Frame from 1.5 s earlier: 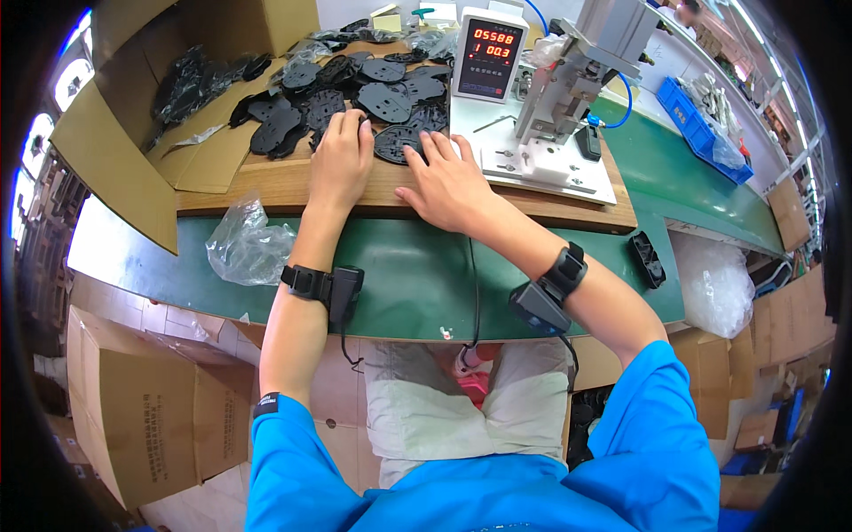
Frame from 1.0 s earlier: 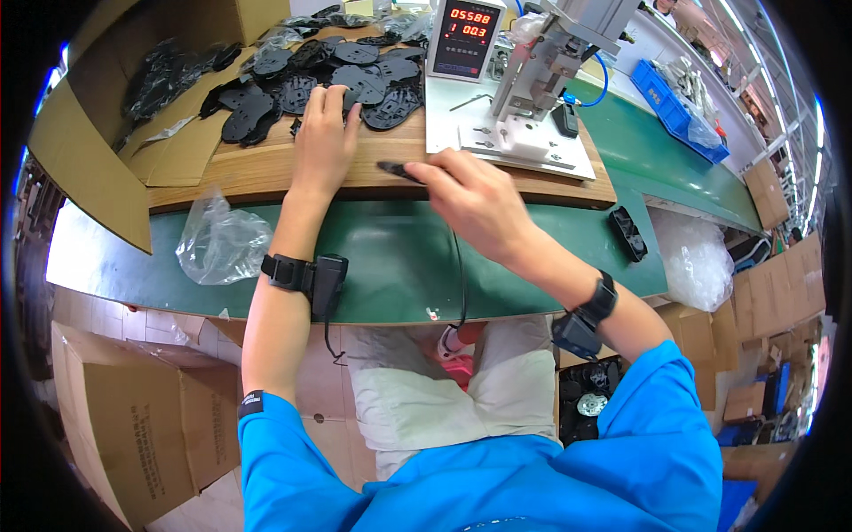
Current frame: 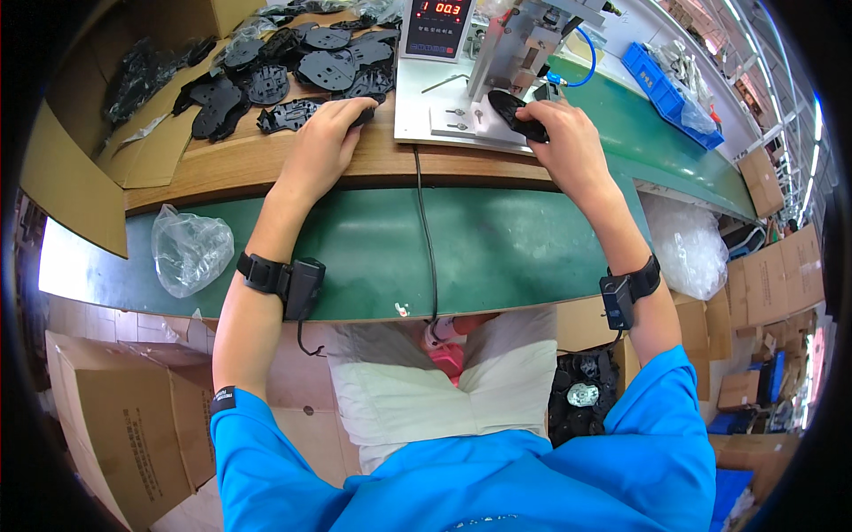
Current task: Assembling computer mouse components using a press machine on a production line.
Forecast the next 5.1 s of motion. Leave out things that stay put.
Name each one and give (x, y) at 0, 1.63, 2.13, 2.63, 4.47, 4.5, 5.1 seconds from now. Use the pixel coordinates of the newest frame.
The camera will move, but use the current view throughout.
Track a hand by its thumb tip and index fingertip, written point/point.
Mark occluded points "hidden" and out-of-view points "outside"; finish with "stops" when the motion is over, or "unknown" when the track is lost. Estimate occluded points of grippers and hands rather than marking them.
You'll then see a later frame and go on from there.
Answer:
black plastic mouse base plate: (515, 114) (502, 125) (504, 121) (505, 119) (502, 122) (502, 122) (508, 235)
black plastic mouse base plate: (361, 117) (356, 125) (356, 121) (355, 120) (384, 106) (388, 106) (503, 116)
left hand: (356, 126)/(370, 102) (357, 128)/(368, 102) (359, 126)/(371, 98) (359, 125)/(369, 100) (362, 135)/(391, 98) (364, 135)/(393, 99) (484, 142)/(516, 123)
right hand: (531, 137)/(524, 115) (512, 158)/(509, 139) (514, 145)/(508, 140) (514, 145)/(508, 139) (510, 150)/(503, 139) (507, 149)/(502, 138) (516, 271)/(513, 245)

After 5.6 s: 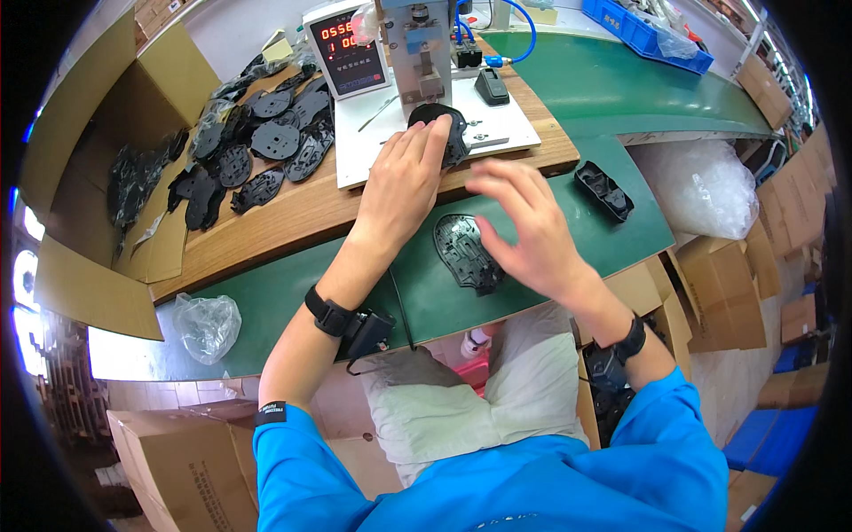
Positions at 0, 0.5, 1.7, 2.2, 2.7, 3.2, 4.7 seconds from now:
black plastic mouse base plate: (439, 133) (439, 132) (443, 133) (439, 134) (453, 119) (469, 245) (468, 248)
black plastic mouse base plate: hidden hidden (299, 149) (295, 148) (371, 135) (432, 126) (441, 135)
left hand: (432, 161)/(450, 113) (401, 158)/(408, 103) (304, 151)/(287, 141) (303, 142)/(289, 131) (359, 162)/(364, 132) (425, 157)/(445, 132) (406, 160)/(418, 107)
right hand: (483, 224)/(471, 192) (458, 154)/(443, 141) (460, 161)/(439, 139) (457, 162)/(436, 142) (468, 146)/(450, 120) (488, 279)/(471, 247) (462, 162)/(449, 139)

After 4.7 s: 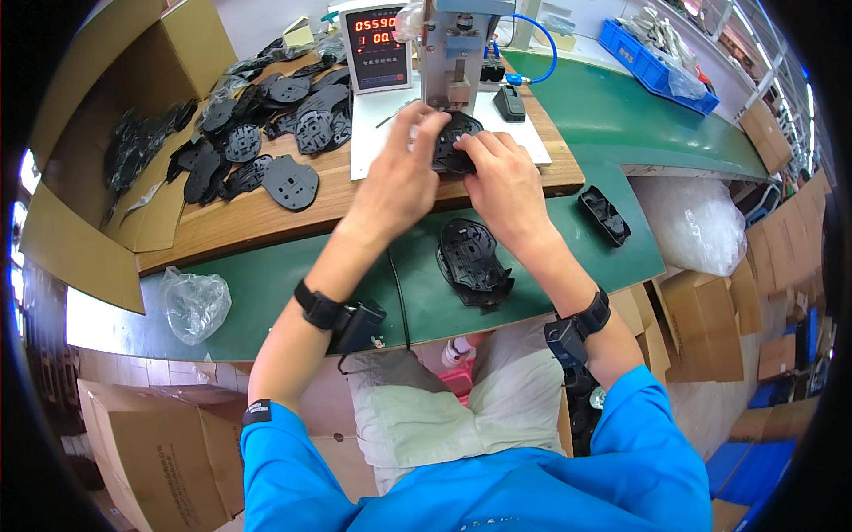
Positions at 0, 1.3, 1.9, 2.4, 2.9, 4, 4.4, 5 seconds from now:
black plastic mouse base plate: (457, 142) (450, 140) (458, 141) (521, 239) (519, 236) (502, 246) stops
black plastic mouse base plate: (289, 182) (323, 137) (348, 133) (448, 139) (463, 135) (458, 139) stops
left hand: (419, 163)/(440, 111) (315, 153)/(318, 106) (337, 151)/(339, 124) (421, 172)/(456, 151) (449, 170)/(472, 148) (440, 168)/(469, 128) (440, 168)/(456, 130) (319, 148)/(305, 134)
right hand: (473, 171)/(464, 147) (478, 175)/(465, 146) (486, 172)/(472, 144) (524, 286)/(525, 245) (518, 289)/(519, 251) (515, 240)/(515, 186) (475, 178)/(464, 146) (481, 168)/(462, 147)

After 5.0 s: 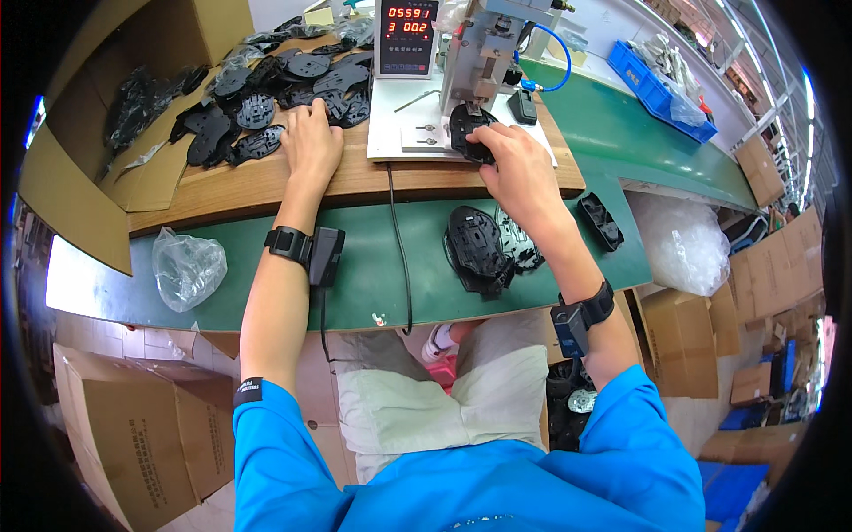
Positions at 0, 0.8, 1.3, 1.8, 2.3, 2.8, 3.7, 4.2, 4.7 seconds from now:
black plastic mouse base plate: (473, 133) (474, 134) (479, 128) (535, 230) (519, 233) stops
black plastic mouse base plate: (326, 110) (337, 98) (385, 93) (473, 128) stops
black plastic mouse base plate: hidden (355, 110) (355, 110) (355, 110) (355, 110) (355, 110) (355, 110) (340, 121) (350, 125)
left hand: (332, 128)/(320, 111) (341, 106)/(338, 86) (379, 112)/(383, 88) (455, 155)/(479, 138) (468, 152)/(483, 127) (461, 160)/(480, 123) (346, 121)/(333, 101) (337, 136)/(318, 126) (352, 129)/(330, 119)
right hand: (494, 164)/(478, 142) (493, 166)/(478, 141) (497, 155)/(486, 136) (544, 262)/(547, 229) (523, 275)/(524, 237) (534, 215)/(534, 180) (495, 165)/(480, 144) stops

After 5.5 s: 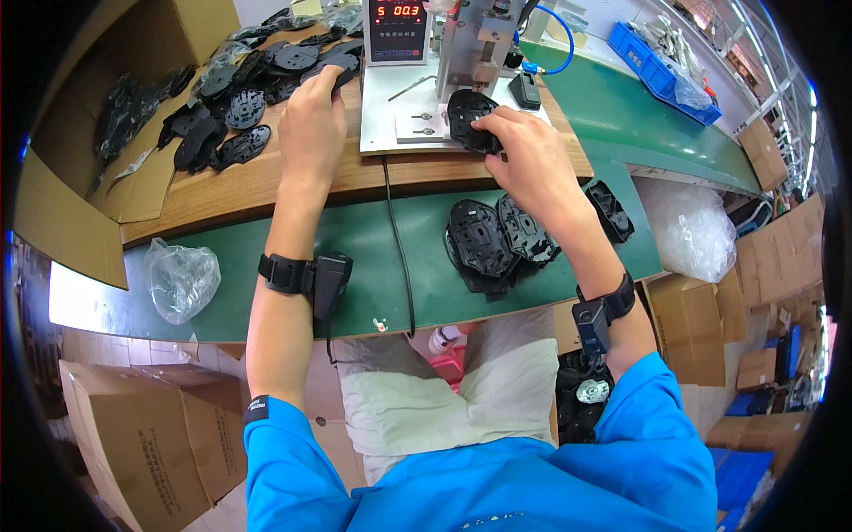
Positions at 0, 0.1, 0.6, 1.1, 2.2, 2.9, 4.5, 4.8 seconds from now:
black plastic mouse base plate: (473, 120) (473, 121) (477, 114) (528, 222) (500, 224) stops
black plastic mouse base plate: (339, 70) (341, 75) (381, 77) (469, 115) (471, 127) (474, 114) (469, 123) (501, 124)
black plastic mouse base plate: (244, 146) (244, 146) (244, 146) (244, 146) (244, 146) (344, 111) (353, 78) (409, 88)
left hand: (337, 92)/(337, 67) (339, 93)/(340, 67) (380, 95)/(380, 67) (464, 152)/(486, 122) (413, 131)/(416, 83) (351, 126)/(339, 105) (350, 101)/(346, 77) (392, 116)/(397, 86)
right hand: (500, 154)/(484, 131) (500, 156)/(484, 132) (504, 148)/(489, 122) (551, 258)/(547, 216) (495, 163)/(488, 135) (498, 153)/(489, 132) (490, 169)/(479, 140) (506, 153)/(508, 126)

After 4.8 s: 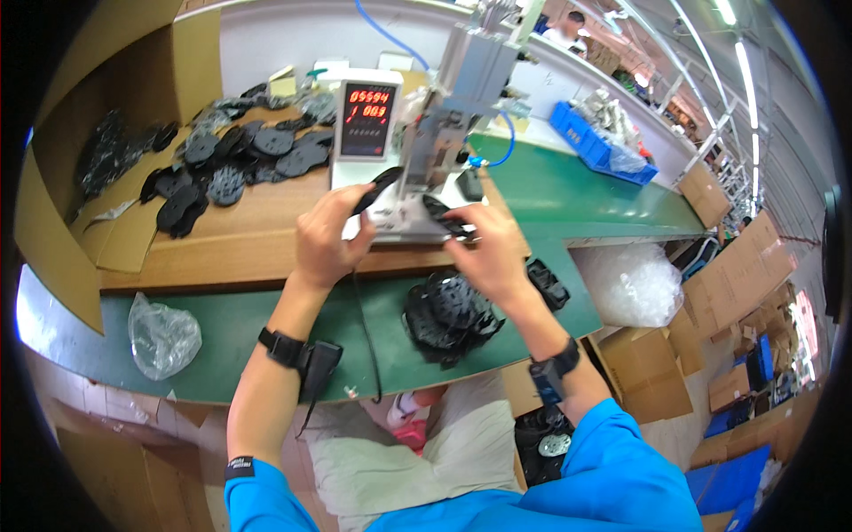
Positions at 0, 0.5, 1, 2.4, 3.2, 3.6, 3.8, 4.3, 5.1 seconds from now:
black plastic mouse base plate: (450, 221) (475, 286) (469, 294) (466, 299) (469, 292) (472, 292) (470, 292) (474, 296) (446, 302)
black plastic mouse base plate: (377, 190) (428, 211) (436, 215) (430, 219) (432, 221) (434, 222) (435, 218) (434, 203) (394, 317)
left hand: (361, 211)/(367, 187) (407, 246)/(431, 226) (430, 243)/(445, 215) (414, 243)/(434, 214) (415, 241)/(432, 208) (418, 243)/(433, 209) (420, 244)/(434, 208) (409, 250)/(429, 215) (378, 358)/(385, 337)
right hand: (453, 243)/(455, 219) (483, 315)/(487, 284) (472, 326)/(476, 289) (490, 302)/(482, 282) (475, 322)/(481, 292) (478, 321)/(483, 292) (476, 322)/(482, 292) (480, 321)/(486, 297) (446, 346)/(445, 324)

